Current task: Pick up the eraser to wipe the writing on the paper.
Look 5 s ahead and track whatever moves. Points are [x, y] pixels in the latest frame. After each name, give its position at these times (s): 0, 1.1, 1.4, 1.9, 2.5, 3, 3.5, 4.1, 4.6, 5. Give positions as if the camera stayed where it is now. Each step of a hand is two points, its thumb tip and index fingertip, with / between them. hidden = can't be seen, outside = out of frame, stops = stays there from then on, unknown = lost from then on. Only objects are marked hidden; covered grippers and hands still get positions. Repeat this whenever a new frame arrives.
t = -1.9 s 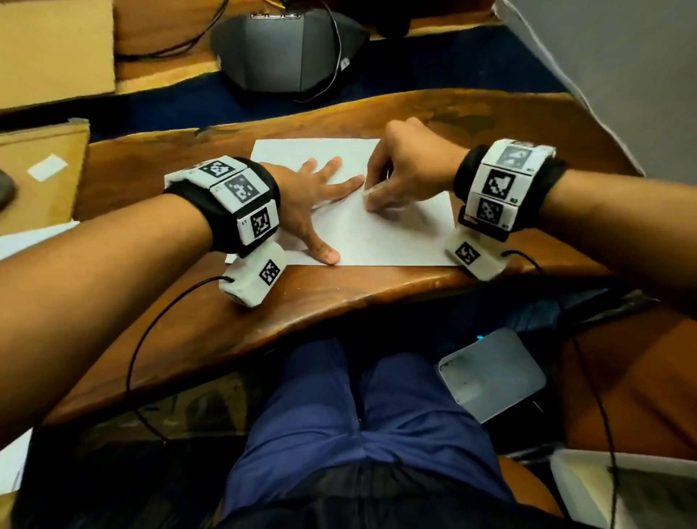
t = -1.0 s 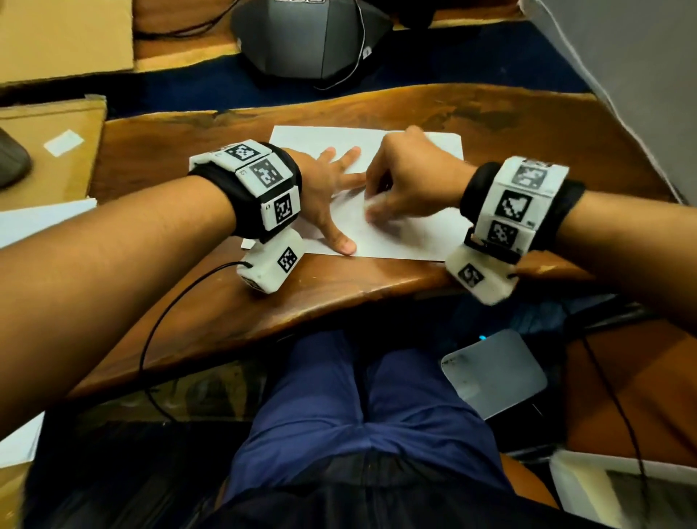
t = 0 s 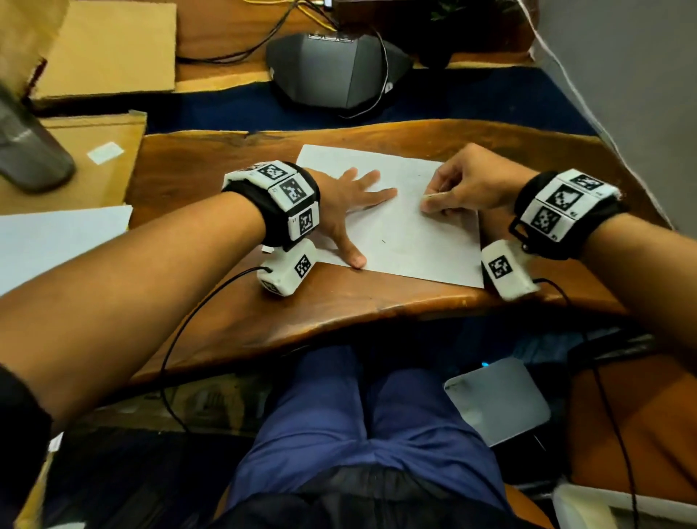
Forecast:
small white eraser: [427, 201] [417, 178] [420, 179] [423, 199] [409, 205] [421, 190] [402, 215] [396, 215] [405, 195] [398, 205]
white paper sheet with faint pencil marks: [381, 214] [376, 191] [378, 193] [356, 195] [351, 195] [357, 198] stops
left hand: [359, 265]/[393, 187] [404, 294]/[417, 225] [371, 223]/[399, 181] [387, 233]/[382, 181] [384, 238]/[395, 183] [380, 247]/[397, 183] [379, 249]/[393, 185] [384, 252]/[395, 188] [376, 251]/[393, 184] [377, 251]/[393, 186]
right hand: [422, 208]/[430, 207] [409, 188]/[420, 185] [410, 190]/[419, 186] [417, 204]/[417, 196] [405, 210]/[405, 207] [416, 198]/[418, 196] [403, 222]/[405, 216] [400, 226]/[397, 221] [403, 205]/[405, 199] [397, 215]/[402, 209]

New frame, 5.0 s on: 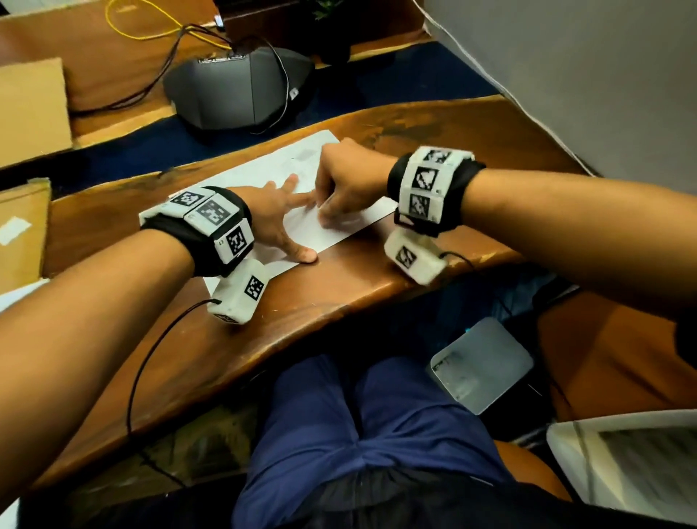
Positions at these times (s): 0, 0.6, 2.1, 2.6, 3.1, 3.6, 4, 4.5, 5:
small white eraser: [323, 207] [322, 198] [328, 188] [318, 200] [316, 196] [299, 233] [301, 205] [286, 234] [309, 189]
white paper sheet with faint pencil marks: [285, 207] [284, 209] [299, 213] stops
left hand: [314, 258]/[317, 189] [313, 258]/[317, 185] [302, 263]/[308, 184] [301, 265]/[306, 185] [302, 265]/[308, 183] [301, 262]/[304, 185] [302, 267]/[305, 186] [298, 270]/[294, 189] [301, 270]/[300, 181]
right hand: [325, 218]/[329, 211] [326, 208]/[331, 200] [324, 200]/[331, 192] [317, 209]/[323, 203] [314, 209]/[322, 202] [302, 244]/[307, 237] [299, 219]/[307, 211] [290, 243]/[294, 233] [309, 197]/[320, 190]

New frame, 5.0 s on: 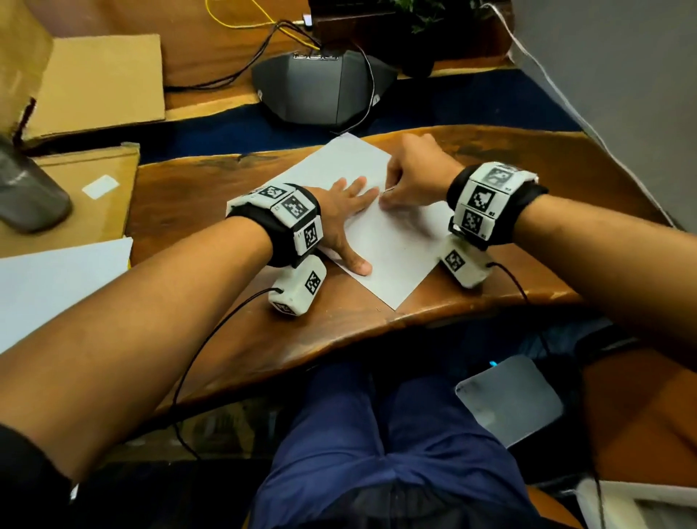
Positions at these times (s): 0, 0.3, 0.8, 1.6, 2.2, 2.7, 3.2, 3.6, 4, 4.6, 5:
small white eraser: [384, 195] [400, 193] [390, 209] [389, 226] [420, 187] [418, 185] [402, 209] [416, 183] [414, 185] [414, 179] [405, 188]
left hand: [365, 273]/[375, 186] [365, 275]/[381, 185] [367, 276]/[385, 187] [366, 278]/[386, 187] [370, 253]/[388, 185] [365, 258]/[394, 180] [365, 260]/[396, 181] [364, 260]/[395, 180] [366, 259]/[395, 179] [364, 261]/[391, 175] [364, 259]/[390, 175]
right hand: [383, 203]/[394, 198] [398, 201]/[408, 196] [390, 217]/[399, 213] [387, 236]/[396, 230] [415, 193]/[415, 193] [414, 192]/[416, 190] [400, 216]/[402, 212] [408, 193]/[412, 190] [409, 194]/[412, 192] [407, 190]/[412, 188] [400, 199]/[405, 198]

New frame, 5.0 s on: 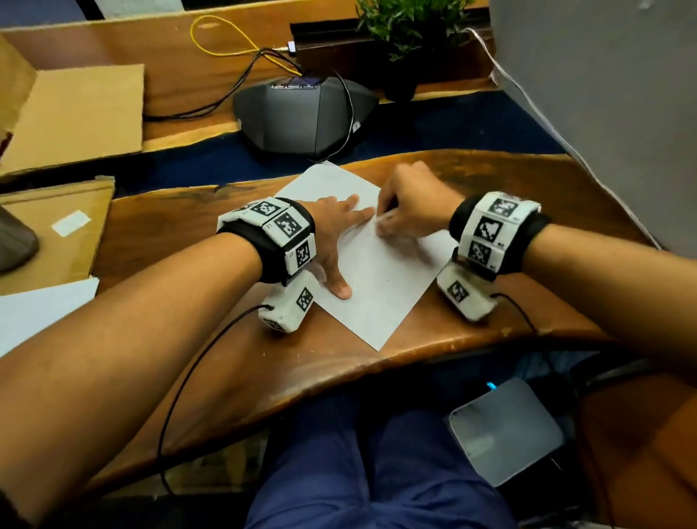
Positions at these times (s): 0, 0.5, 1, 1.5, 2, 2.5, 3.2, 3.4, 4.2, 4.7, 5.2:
small white eraser: [382, 219] [379, 218] [373, 221] [406, 195] [392, 223] [406, 207] [394, 207] [394, 212] [422, 239] [420, 269] [406, 239]
left hand: [341, 295]/[369, 205] [341, 295]/[363, 203] [343, 297]/[363, 202] [362, 275]/[369, 205] [363, 276]/[379, 200] [364, 279]/[385, 200] [365, 282]/[382, 201] [366, 281]/[382, 198] [345, 289]/[386, 214] [379, 290]/[390, 228] [385, 313]/[393, 225]
right hand: [378, 231]/[383, 229] [374, 230]/[381, 226] [372, 231]/[375, 228] [402, 204]/[404, 201] [387, 232]/[390, 230] [399, 217]/[403, 215] [389, 216]/[394, 213] [387, 222]/[394, 220] [415, 249]/[413, 240] [410, 283]/[408, 268] [394, 251]/[401, 242]

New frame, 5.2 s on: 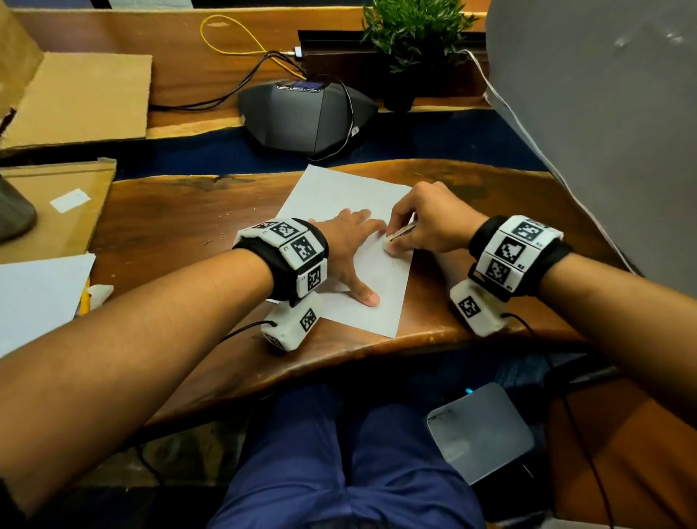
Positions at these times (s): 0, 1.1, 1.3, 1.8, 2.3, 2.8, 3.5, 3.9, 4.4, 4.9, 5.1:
small white eraser: [395, 237] [388, 259] [387, 233] [390, 251] [391, 205] [392, 206] [396, 212] [387, 236] [386, 268] [387, 238] [384, 259]
white paper sheet with faint pencil marks: [344, 249] [345, 249] [346, 248] [344, 248] [331, 231] [329, 229] [335, 231] stops
left hand: [372, 304]/[384, 224] [375, 303]/[381, 222] [376, 303]/[383, 222] [374, 303]/[384, 221] [374, 322]/[385, 232] [437, 315]/[408, 244] [364, 304]/[375, 224] stops
right hand: [384, 248]/[390, 239] [380, 270]/[379, 262] [379, 245]/[381, 238] [385, 260]/[385, 252] [382, 220]/[389, 216] [384, 220]/[392, 216] [386, 218]/[392, 212] [386, 236]/[379, 225] [382, 280]/[378, 272] [379, 249]/[381, 241] [376, 273]/[377, 265]

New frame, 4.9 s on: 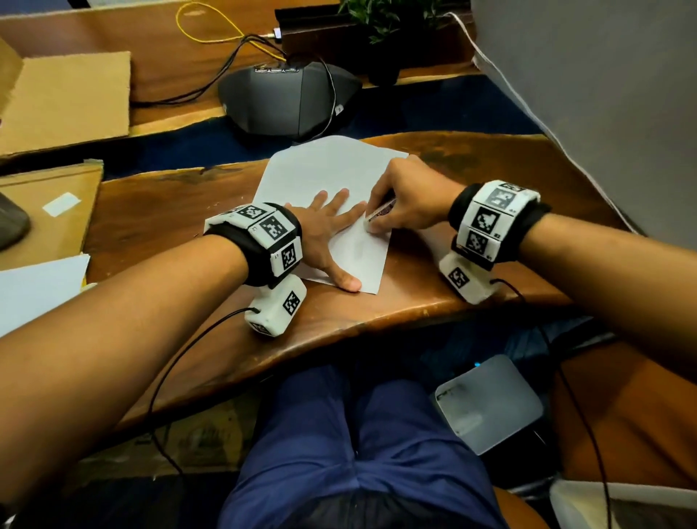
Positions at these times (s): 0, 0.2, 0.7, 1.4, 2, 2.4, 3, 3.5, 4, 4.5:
small white eraser: [376, 215] [373, 237] [372, 234] [366, 247] [364, 248] [378, 212] [372, 215] [351, 247] [368, 214] [379, 192]
right hand: [368, 227]/[370, 219] [366, 251]/[367, 243] [366, 246]/[366, 241] [358, 261]/[360, 253] [357, 262]/[359, 255] [369, 227]/[372, 220] [364, 229]/[370, 223] [348, 261]/[349, 256] [358, 228]/[363, 222] [368, 205]/[374, 198]

